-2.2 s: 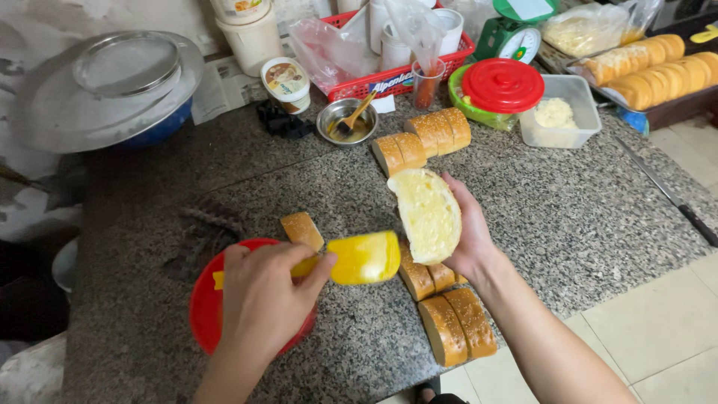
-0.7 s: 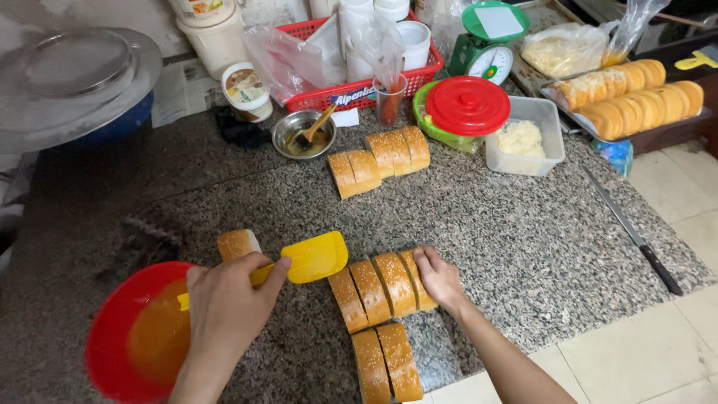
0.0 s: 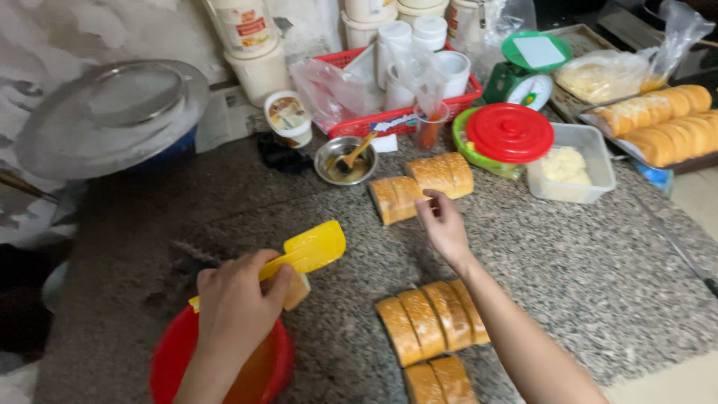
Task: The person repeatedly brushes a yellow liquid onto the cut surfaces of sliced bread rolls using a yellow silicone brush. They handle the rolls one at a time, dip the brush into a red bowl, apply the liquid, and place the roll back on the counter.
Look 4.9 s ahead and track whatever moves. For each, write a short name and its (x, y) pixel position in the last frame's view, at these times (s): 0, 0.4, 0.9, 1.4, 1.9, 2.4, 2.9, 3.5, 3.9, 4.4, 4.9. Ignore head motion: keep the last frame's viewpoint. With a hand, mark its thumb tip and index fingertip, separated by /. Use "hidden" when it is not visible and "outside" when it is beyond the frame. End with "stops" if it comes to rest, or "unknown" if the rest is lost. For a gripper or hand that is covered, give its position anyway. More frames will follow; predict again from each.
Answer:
yellow silicone spatula: (289, 256) (277, 256) (266, 259) (198, 293) (262, 345) (269, 343) (216, 336) (270, 328) (249, 310) (271, 321) (250, 345)
sesame bread slice: (385, 201) (385, 201) (356, 206) (314, 235) (322, 318) (329, 331) (310, 328) (354, 321) (348, 339) (341, 351) (323, 336)
left hand: (290, 267)/(275, 258) (275, 267)/(267, 258) (264, 267)/(258, 262) (193, 299)/(182, 301) (243, 347)/(247, 355) (255, 343)/(257, 353) (211, 345)/(204, 340) (262, 342)/(255, 323) (265, 311)/(255, 305) (270, 315)/(259, 317) (230, 343)/(234, 354)
right hand: (417, 196)/(424, 188) (377, 219)/(409, 197) (354, 230)/(394, 191) (353, 221)/(352, 204) (373, 252)/(343, 269) (384, 267)/(352, 279) (363, 266)/(335, 276) (400, 260)/(366, 265) (395, 260)/(361, 272) (390, 262)/(358, 281) (379, 272)/(348, 283)

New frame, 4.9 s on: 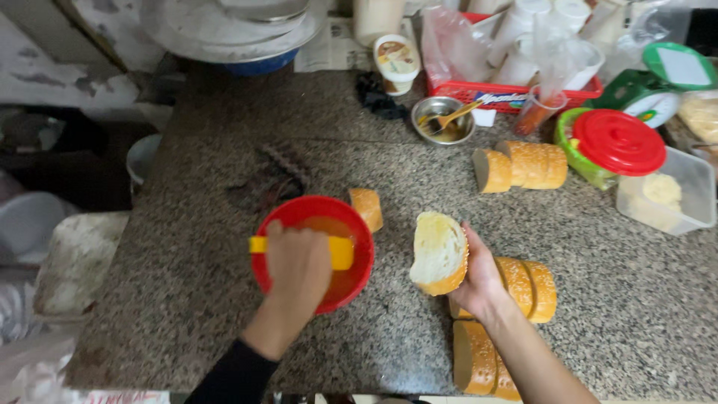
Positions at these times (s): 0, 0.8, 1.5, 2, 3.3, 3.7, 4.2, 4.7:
yellow silicone spatula: (332, 251) (330, 251) (381, 250) (411, 203) (391, 251) (320, 238) (307, 248) (342, 255)
sesame bread slice: (440, 254) (424, 251) (444, 227) (421, 270) (454, 271) (427, 263) (406, 287) (436, 269)
left hand: (316, 244)/(315, 256) (324, 245)/(315, 254) (366, 269)/(374, 243) (413, 211)/(392, 206) (397, 254)/(371, 252) (324, 236)/(306, 238) (312, 242)/(294, 247) (329, 238)/(328, 250)
right hand: (466, 224)/(429, 226) (456, 228)/(414, 230) (472, 203)/(435, 200) (430, 222)/(398, 240) (468, 223)/(438, 238) (430, 265)/(465, 247) (387, 310)/(433, 266) (449, 271)/(461, 239)

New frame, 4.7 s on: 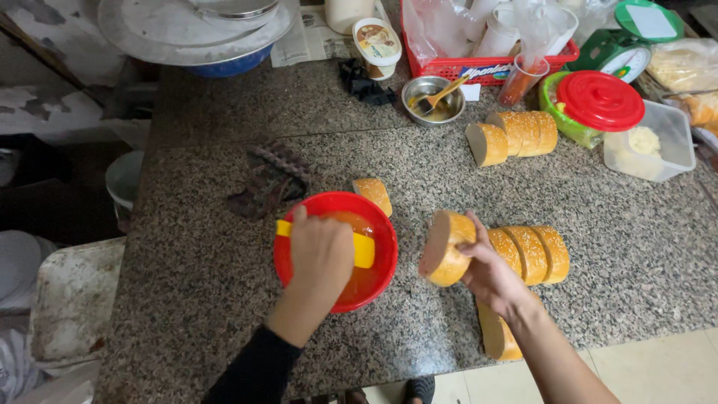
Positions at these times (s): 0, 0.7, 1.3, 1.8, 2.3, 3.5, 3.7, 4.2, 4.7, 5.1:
yellow silicone spatula: (356, 248) (347, 248) (411, 216) (421, 239) (397, 198) (364, 246) (366, 245) (339, 240) (404, 250) (431, 251)
sesame bread slice: (448, 248) (440, 254) (447, 256) (474, 282) (484, 275) (453, 257) (454, 259) (440, 251) (461, 227) (454, 266)
left hand: (340, 234)/(340, 245) (343, 242)/(334, 248) (396, 235)/(397, 210) (418, 242)/(406, 224) (411, 205)/(392, 200) (346, 231)/(346, 244) (349, 234)/(350, 245) (339, 238)/(328, 241) (392, 271)/(393, 244) (428, 261)/(416, 240)
right hand: (463, 248)/(466, 215) (470, 226)/(429, 230) (464, 212)/(424, 214) (465, 221)/(431, 231) (472, 219)/(436, 234) (479, 229)/(439, 234) (478, 232)/(439, 233) (467, 220)/(427, 223) (476, 199)/(434, 197) (444, 211)/(413, 228)

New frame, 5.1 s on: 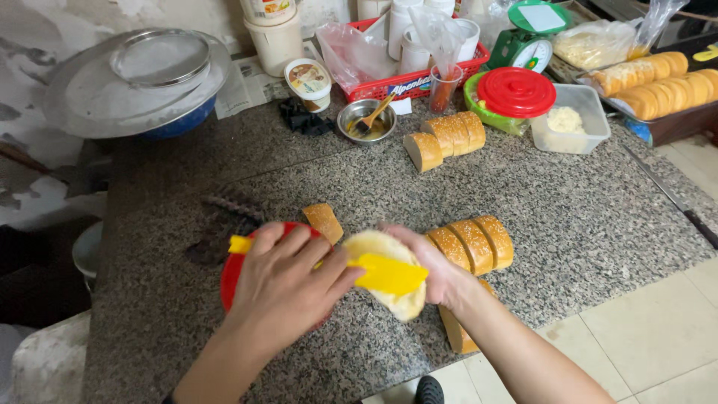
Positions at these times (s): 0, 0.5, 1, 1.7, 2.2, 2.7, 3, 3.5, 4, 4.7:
yellow silicone spatula: (355, 266) (348, 222) (364, 265) (398, 253) (393, 271) (379, 267) (345, 220) (332, 196) (307, 188) (290, 189)
sesame bread slice: (388, 275) (403, 273) (412, 254) (539, 286) (507, 306) (512, 301) stops
sesame bread slice: (423, 151) (423, 151) (423, 151) (423, 151) (423, 151) (423, 151) (423, 151) (423, 151) (415, 150) (344, 204)
left hand: (354, 276)/(339, 259) (359, 228)/(339, 224) (363, 263)/(340, 269) (406, 252)/(384, 252) (401, 268)/(380, 273) (386, 267)/(367, 271) (350, 228)/(337, 213) (331, 207)/(321, 196) (307, 194)/(298, 187) (290, 197)/(283, 192)
right hand: (386, 224)/(361, 245) (406, 227)/(379, 242) (427, 210)/(395, 226) (545, 256)/(523, 249) (489, 282)/(485, 276) (508, 260)/(504, 256) (495, 203)/(499, 195) (422, 163)/(439, 147) (406, 166)/(431, 126) (354, 198)/(377, 172)

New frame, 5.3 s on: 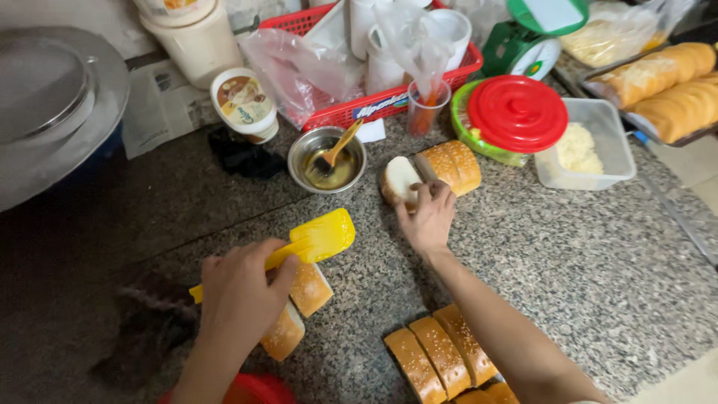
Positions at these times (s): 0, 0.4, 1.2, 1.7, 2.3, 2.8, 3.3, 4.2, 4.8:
yellow silicone spatula: (292, 247) (269, 258) outside (283, 393) outside outside outside outside outside
sesame bread slice: (402, 183) (395, 181) (380, 305) (384, 353) (354, 347) (348, 358) (397, 364) (406, 380) (385, 355)
left hand: (293, 260)/(281, 250) (270, 271)/(259, 260) outside (259, 391)/(266, 401) outside outside outside outside outside
right hand: (394, 196)/(416, 177) (371, 197)/(412, 153) (412, 267)/(366, 271) (410, 316)/(370, 320) (375, 305)/(340, 314) (367, 307)/(329, 318) (407, 306)/(366, 322) (406, 319)/(370, 327) (394, 303)/(358, 322)

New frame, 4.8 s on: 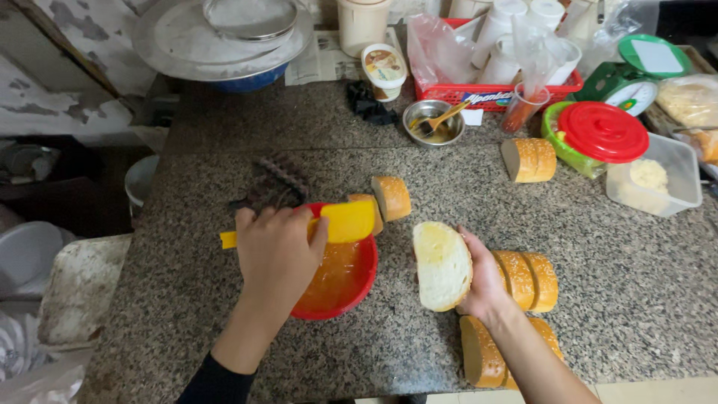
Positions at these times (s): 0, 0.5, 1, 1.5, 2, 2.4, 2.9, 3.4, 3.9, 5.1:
yellow silicone spatula: (319, 226) (300, 250) (332, 262) (372, 239) (405, 266) (419, 247) (362, 260) (365, 242) (318, 265) (300, 237)
sesame bread slice: (442, 266) (440, 267) (427, 263) (418, 244) (419, 267) (435, 280) (453, 255) (447, 260) (412, 252) (442, 265)
left hand: (320, 222)/(304, 227) (342, 254)/(344, 265) (327, 258)/(317, 264) (359, 265)/(361, 239) (401, 273)/(390, 253) (423, 253)/(413, 232) (369, 262)/(351, 261) (369, 244)/(354, 249) (323, 265)/(307, 268) (343, 246)/(344, 256)
right hand: (461, 229)/(427, 236) (464, 244)/(427, 246) (458, 243)/(420, 244) (450, 218)/(409, 216) (431, 227)/(400, 239) (435, 232)/(404, 245) (470, 217)/(434, 224) (460, 215)/(424, 225) (426, 248)/(444, 233) (471, 234)/(434, 238)

